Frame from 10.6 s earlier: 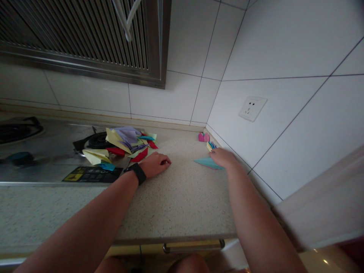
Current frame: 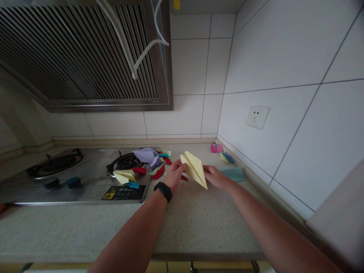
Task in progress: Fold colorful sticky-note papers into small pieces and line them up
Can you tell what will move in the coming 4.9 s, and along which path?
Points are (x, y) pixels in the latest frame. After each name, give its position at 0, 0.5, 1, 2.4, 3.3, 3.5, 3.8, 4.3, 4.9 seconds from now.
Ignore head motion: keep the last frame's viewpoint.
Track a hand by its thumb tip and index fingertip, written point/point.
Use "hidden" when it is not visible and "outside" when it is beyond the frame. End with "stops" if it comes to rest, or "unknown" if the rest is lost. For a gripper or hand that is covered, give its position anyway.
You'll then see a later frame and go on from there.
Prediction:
large yellow paper airplane: (194, 168) (194, 168) (193, 169) (192, 176) (195, 172) (200, 177) (200, 172) (190, 158) (185, 162)
left hand: (187, 164)/(186, 165) (186, 162)/(185, 163) (188, 164)/(187, 164) (186, 172)/(189, 171) (189, 174)/(188, 169) (194, 181)/(194, 178) (191, 175)/(192, 174) (188, 164)/(193, 175) (195, 172)/(195, 175)
right hand: (198, 172)/(193, 172) (197, 177)/(192, 175) (199, 178)/(201, 179) (203, 178)/(201, 175) (208, 167)/(208, 170) (212, 163)/(212, 167) (214, 160)/(212, 162) (206, 168)/(204, 166) (198, 183)/(196, 180)

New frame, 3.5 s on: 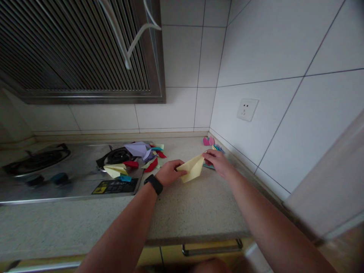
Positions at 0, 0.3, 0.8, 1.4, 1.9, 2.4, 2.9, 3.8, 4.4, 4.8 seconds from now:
large yellow paper airplane: (192, 168) (192, 163) (183, 150) (177, 154) (177, 157) (180, 159) (181, 156) (181, 157) (183, 158) (184, 159)
left hand: (186, 172)/(186, 169) (184, 166)/(184, 165) (180, 156)/(185, 166) (187, 163)/(188, 166) (185, 163)/(184, 163) (173, 154)/(174, 159) (182, 160)/(181, 165) (183, 165)/(185, 164) (184, 168)/(186, 165) (182, 170)/(184, 169)
right hand: (203, 154)/(204, 158) (205, 152)/(204, 153) (198, 159)/(196, 157) (190, 174)/(189, 171) (189, 172)/(190, 172) (192, 170)/(194, 170) (194, 173)/(192, 169) (191, 170)/(192, 162) (191, 167)/(193, 166) (191, 168)/(193, 161)

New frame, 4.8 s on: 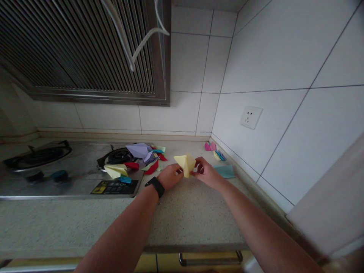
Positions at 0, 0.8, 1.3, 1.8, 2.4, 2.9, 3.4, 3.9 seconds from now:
large yellow paper airplane: (185, 164) (190, 171) (191, 169) stops
left hand: (182, 174)/(185, 173) (180, 169)/(179, 169) stops
right hand: (192, 173)/(195, 166) (200, 168)/(196, 163) (199, 167)/(195, 163) (201, 165)/(198, 162) (201, 164)/(199, 159) (200, 165)/(198, 162) stops

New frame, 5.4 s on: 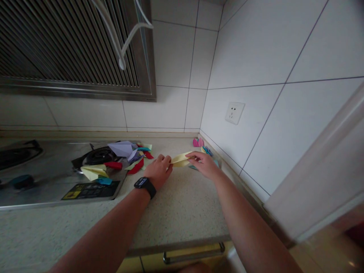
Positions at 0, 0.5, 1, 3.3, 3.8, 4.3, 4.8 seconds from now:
large yellow paper airplane: (181, 160) (180, 162) (193, 156) (203, 165) stops
left hand: (172, 165)/(171, 164) (173, 162)/(172, 158) (168, 159)/(168, 154) unknown
right hand: (189, 160)/(185, 157) (191, 159)/(187, 156) (204, 152)/(202, 151) (203, 155)/(201, 154) (203, 155)/(201, 153) (201, 156)/(198, 156) (197, 157)/(195, 158)

